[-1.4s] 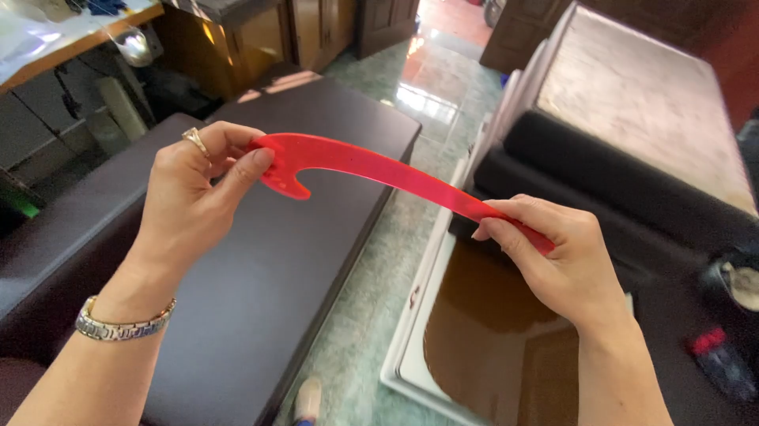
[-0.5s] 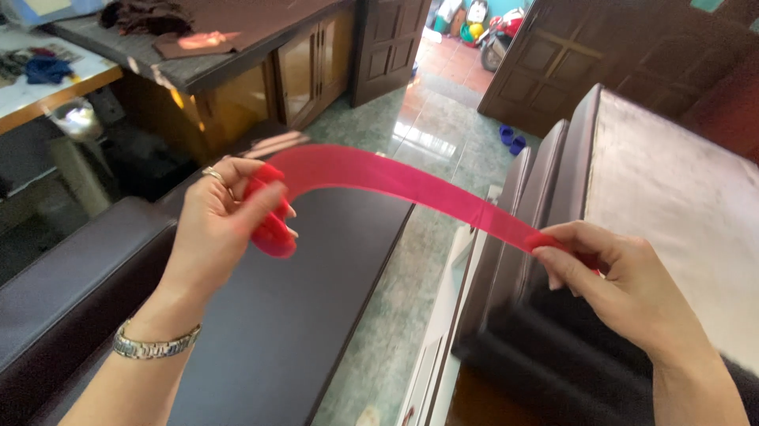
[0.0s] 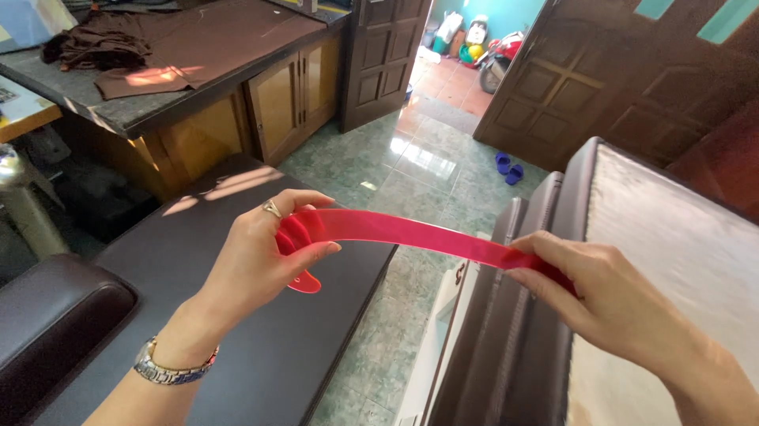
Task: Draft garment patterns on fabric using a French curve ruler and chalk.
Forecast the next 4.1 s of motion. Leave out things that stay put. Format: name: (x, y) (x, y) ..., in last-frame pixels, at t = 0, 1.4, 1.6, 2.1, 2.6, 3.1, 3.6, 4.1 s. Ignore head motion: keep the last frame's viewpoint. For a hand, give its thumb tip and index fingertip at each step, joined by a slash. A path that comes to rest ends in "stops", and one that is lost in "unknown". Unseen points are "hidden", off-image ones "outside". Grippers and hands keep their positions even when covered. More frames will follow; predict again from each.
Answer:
pink French curve ruler: (391, 230) (435, 17) (433, 10) outside outside outside outside outside
left hand: (335, 249)/(331, 210) (396, 39)/(382, 24) (393, 33)/(380, 17) (403, 11)/outside (408, 1)/outside (347, 3)/outside outside outside
right hand: (515, 275)/(506, 267) (494, 32)/(486, 19) (488, 19)/(482, 9) outside outside outside outside outside

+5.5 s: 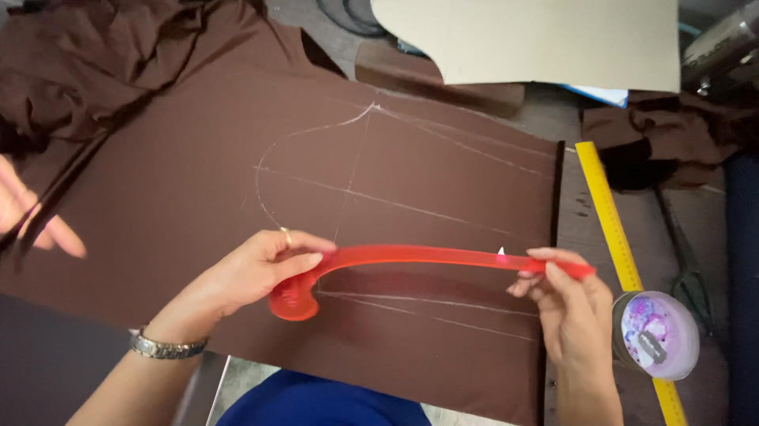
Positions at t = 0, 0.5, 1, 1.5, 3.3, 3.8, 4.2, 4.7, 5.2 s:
pink French curve ruler: (397, 253) (395, 296) (394, 297) (352, 228) (147, 168) (233, 201) outside outside hidden
left hand: (319, 257)/(338, 254) (319, 308)/(326, 301) (314, 306)/(329, 305) (264, 265)/(274, 257) (142, 234)/(144, 228) (160, 281)/(173, 262) outside outside unknown
right hand: (548, 266)/(534, 255) (526, 330)/(532, 320) (526, 331)/(526, 320) (557, 335)/(550, 316) unknown

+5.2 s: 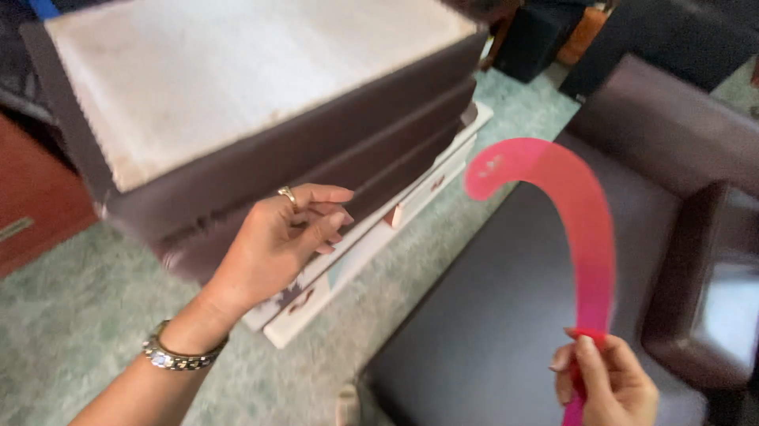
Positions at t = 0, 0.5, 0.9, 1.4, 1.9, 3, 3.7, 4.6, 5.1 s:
pink French curve ruler: (578, 195) (517, 64) (533, 23) outside outside outside outside outside outside
left hand: (341, 223)/(352, 203) (318, 69)/(328, 52) outside outside outside outside outside outside outside
right hand: (586, 345)/(572, 336) (516, 183)/(507, 181) (524, 118)/(515, 121) outside outside outside outside outside outside

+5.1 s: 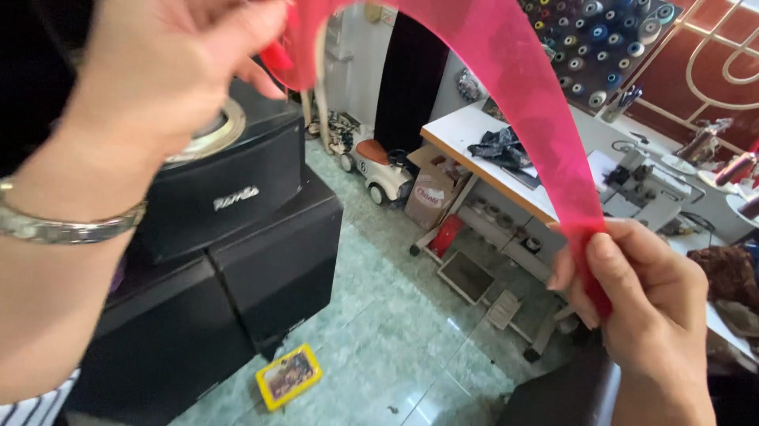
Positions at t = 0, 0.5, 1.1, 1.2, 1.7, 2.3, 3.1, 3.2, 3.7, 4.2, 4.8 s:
pink French curve ruler: (504, 59) (491, 47) outside outside outside outside outside outside outside outside outside
left hand: (286, 11)/(292, 22) (418, 46)/(428, 15) outside outside outside outside unknown
right hand: (599, 234)/(560, 229) (567, 132)/(547, 138) (488, 36)/(482, 38) (477, 15)/(472, 20) outside outside outside outside outside outside outside

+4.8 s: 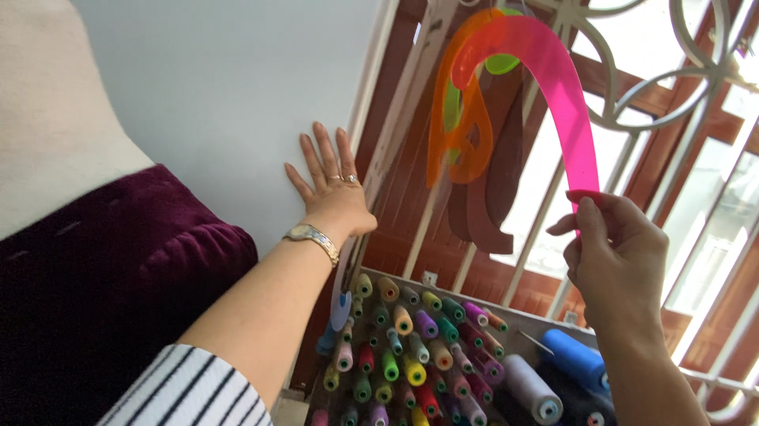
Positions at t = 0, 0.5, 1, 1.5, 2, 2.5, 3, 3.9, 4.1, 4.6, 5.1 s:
pink French curve ruler: (554, 73) (538, 31) (555, 4) outside outside outside outside (449, 69) stops
large clear French curve ruler: (382, 148) (382, 148) (382, 148) (382, 148) (382, 148) (382, 148) (382, 148) (382, 148) (382, 148) (363, 185) (382, 184)
left hand: (344, 227)/(338, 132) (349, 224)/(339, 133) (350, 226)/(340, 135) (348, 226)/(341, 134) (350, 225)/(341, 135) (349, 225)/(342, 135) (348, 225)/(343, 134) (345, 219)/(340, 137) (343, 222)/(340, 137) (342, 220)/(345, 136) (399, 191)/(355, 154)
right hand: (582, 201)/(562, 199) (561, 150)/(549, 148) (571, 105)/(563, 100) (584, 105)/(575, 100) (573, 83)/(568, 79) (578, 75)/(567, 72) (573, 91)/(559, 95) (370, 241)/(376, 241) (349, 272)/(353, 266) (360, 325)/(343, 318) (405, 360)/(375, 318)

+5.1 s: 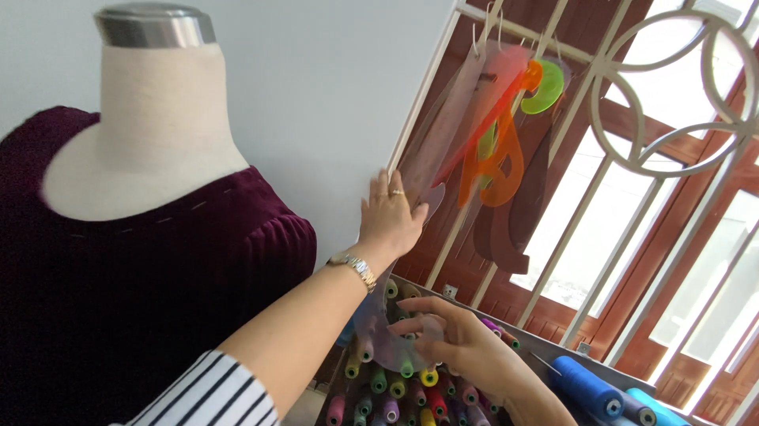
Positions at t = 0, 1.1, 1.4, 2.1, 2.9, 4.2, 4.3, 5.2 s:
pink French curve ruler: (496, 101) (461, 101) (461, 108) (467, 110) (472, 109) (460, 117) (460, 117) hidden
large clear French curve ruler: (415, 195) (359, 150) (376, 170) (388, 178) (394, 174) (375, 155) (368, 153) (364, 161)
left hand: (427, 204)/(393, 170) (359, 183)/(345, 159) (386, 209)/(370, 191) (396, 246)/(362, 174) (401, 240)/(366, 167) (393, 151)/(357, 158) stops
right hand: (418, 343)/(396, 308) (418, 191)/(419, 183) (441, 181)/(448, 179) (411, 182)/(424, 180) (437, 181)/(434, 180) (417, 211)/(418, 212) (404, 215)/(404, 214) (386, 220)/(391, 224)

